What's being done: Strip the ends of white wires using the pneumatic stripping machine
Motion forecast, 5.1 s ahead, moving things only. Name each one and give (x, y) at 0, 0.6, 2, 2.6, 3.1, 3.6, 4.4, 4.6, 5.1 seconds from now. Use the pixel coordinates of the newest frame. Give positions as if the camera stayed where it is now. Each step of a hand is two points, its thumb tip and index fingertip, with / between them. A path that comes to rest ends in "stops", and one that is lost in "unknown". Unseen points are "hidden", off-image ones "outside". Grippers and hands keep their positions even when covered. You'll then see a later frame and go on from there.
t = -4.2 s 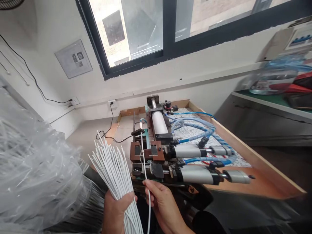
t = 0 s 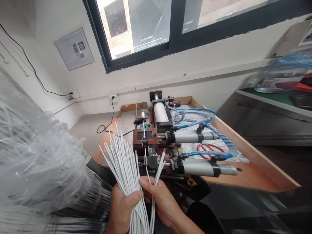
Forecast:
small bunch of red-tipped white wires: (156, 187) (160, 185) (161, 186) (156, 185) (162, 190) (163, 191) (155, 185) (161, 187) (154, 186)
left hand: (140, 192)/(140, 182) (139, 184)/(135, 178) (142, 190)/(141, 180) (143, 193)/(142, 180) (142, 194)/(139, 187) (141, 193)/(139, 186) (141, 189)/(139, 181) (141, 189)/(139, 183) (141, 190)/(140, 179)
right hand: (142, 178)/(143, 186) (149, 169)/(146, 175) (147, 175)/(146, 184) (143, 175)/(143, 183) (147, 178)/(148, 189) (148, 179)/(146, 186) (142, 175)/(141, 180) (147, 176)/(146, 184) (142, 176)/(141, 181)

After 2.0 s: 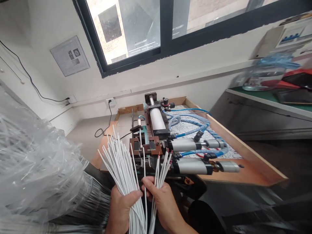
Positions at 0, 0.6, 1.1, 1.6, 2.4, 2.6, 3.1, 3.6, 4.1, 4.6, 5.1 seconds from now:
small bunch of red-tipped white wires: (157, 187) (152, 187) (159, 191) (160, 192) (151, 186) (158, 188) (151, 187) (155, 184) (157, 187) (150, 185) (155, 186)
left hand: (140, 192)/(138, 183) (141, 195)/(140, 182) (140, 196)/(137, 189) (139, 195)/(137, 188) (139, 191)/(137, 183) (138, 191)/(137, 185) (139, 192)/(138, 181) (137, 187)/(135, 179) (136, 186)/(134, 181) (137, 187)/(136, 180) (135, 182)/(133, 179)
right hand: (144, 177)/(143, 185) (140, 177)/(141, 185) (144, 180)/(146, 190) (145, 181)/(144, 188) (139, 177)/(139, 182) (144, 177)/(143, 186) (139, 179)/(139, 184) (143, 173)/(144, 180) (143, 177)/(142, 182) (140, 175)/(140, 181) (143, 172)/(145, 178)

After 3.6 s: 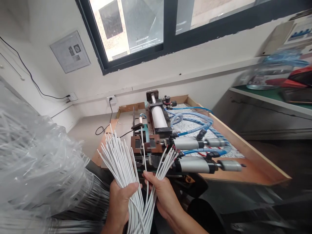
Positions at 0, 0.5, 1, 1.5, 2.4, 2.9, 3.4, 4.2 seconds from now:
large bundle of white wires: (126, 178) (125, 177) (127, 179) (125, 176) (127, 182) (129, 183) (126, 185) (129, 182)
small bunch of red-tipped white wires: (157, 182) (159, 185) (152, 182) (157, 183) (159, 188) (153, 187) (159, 190) (157, 188)
left hand: (138, 184)/(137, 177) (138, 183)/(135, 179) (139, 184)/(138, 177) (137, 180)/(134, 176) (140, 188)/(138, 183) (142, 192)/(141, 183) (140, 192)/(139, 185) (142, 190)/(141, 179)
right hand: (144, 171)/(145, 177) (144, 174)/(143, 179) (141, 172)/(141, 178) (144, 169)/(146, 175) (147, 175)/(148, 184) (141, 175)/(140, 180) (146, 179)/(149, 189) (145, 177)/(144, 181)

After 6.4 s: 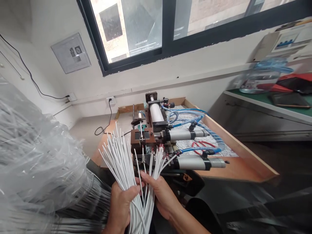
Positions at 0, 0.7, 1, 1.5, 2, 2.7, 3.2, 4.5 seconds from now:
large bundle of white wires: (126, 180) (124, 175) (125, 178) (125, 181) (128, 184) (128, 188) (125, 185) (127, 186)
small bunch of red-tipped white wires: (153, 183) (155, 179) (153, 180) (158, 185) (152, 185) (157, 191) (159, 190) (154, 188)
left hand: (140, 186)/(139, 181) (137, 180)/(134, 175) (139, 182)/(136, 171) (138, 187)/(136, 180) (142, 192)/(140, 178) (141, 197)/(140, 186) (139, 192)/(136, 185) (140, 193)/(138, 183)
right hand: (143, 172)/(142, 178) (145, 165)/(146, 171) (142, 168)/(141, 171) (147, 172)/(147, 178) (142, 173)/(140, 176) (144, 182)/(144, 187) (147, 179)/(146, 183) (143, 182)/(141, 185)

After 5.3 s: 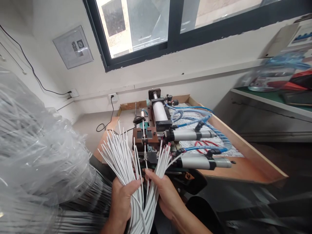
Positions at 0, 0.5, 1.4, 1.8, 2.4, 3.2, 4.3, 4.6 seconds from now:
large bundle of white wires: (126, 176) (124, 173) (125, 173) (125, 169) (124, 172) (120, 198) (124, 203) (124, 196)
small bunch of red-tipped white wires: (156, 179) (161, 179) (159, 179) (160, 175) (160, 178) (167, 225) (157, 230) (161, 219)
left hand: (140, 180)/(138, 171) (138, 175)/(134, 170) (139, 177)/(136, 172) (138, 173)/(134, 168) (138, 176)/(134, 173) (135, 203)/(132, 195) (139, 211)/(138, 204) (138, 203)/(135, 197)
right hand: (147, 170)/(146, 174) (149, 169)/(149, 172) (147, 171)/(146, 172) (148, 166)/(149, 171) (147, 169)/(146, 174) (156, 228)/outside (157, 224)/outside (160, 213)/(146, 233)

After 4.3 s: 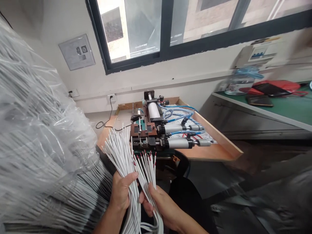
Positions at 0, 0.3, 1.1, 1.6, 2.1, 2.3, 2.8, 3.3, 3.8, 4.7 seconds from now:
large bundle of white wires: (125, 169) (125, 166) (119, 162) (122, 164) (124, 164) (124, 163) (122, 155) (119, 147) stops
small bunch of red-tipped white wires: (150, 185) (152, 180) (173, 178) (174, 184) hidden hidden hidden hidden hidden hidden
single white wire: hidden hidden hidden hidden hidden (145, 178) (140, 171) (145, 151) (144, 150) (154, 152)
single white wire: hidden hidden hidden hidden hidden hidden hidden (137, 156) (138, 156) (145, 150)
left hand: (137, 172)/(136, 170) (136, 169)/(133, 167) (133, 168)/(124, 161) (134, 169)/(128, 163) (135, 169)/(132, 164) (136, 167)/(133, 163) (133, 156)/(130, 155) (131, 148)/(127, 147) stops
right hand: (149, 180)/(141, 202) (152, 175)/(142, 191) (182, 161)/(174, 155) (191, 161)/(186, 161) (188, 171)/(189, 170) (151, 177)/(148, 178) (140, 170)/(138, 175) (145, 146)/(143, 149) (143, 146)/(141, 150) (145, 147)/(143, 153)

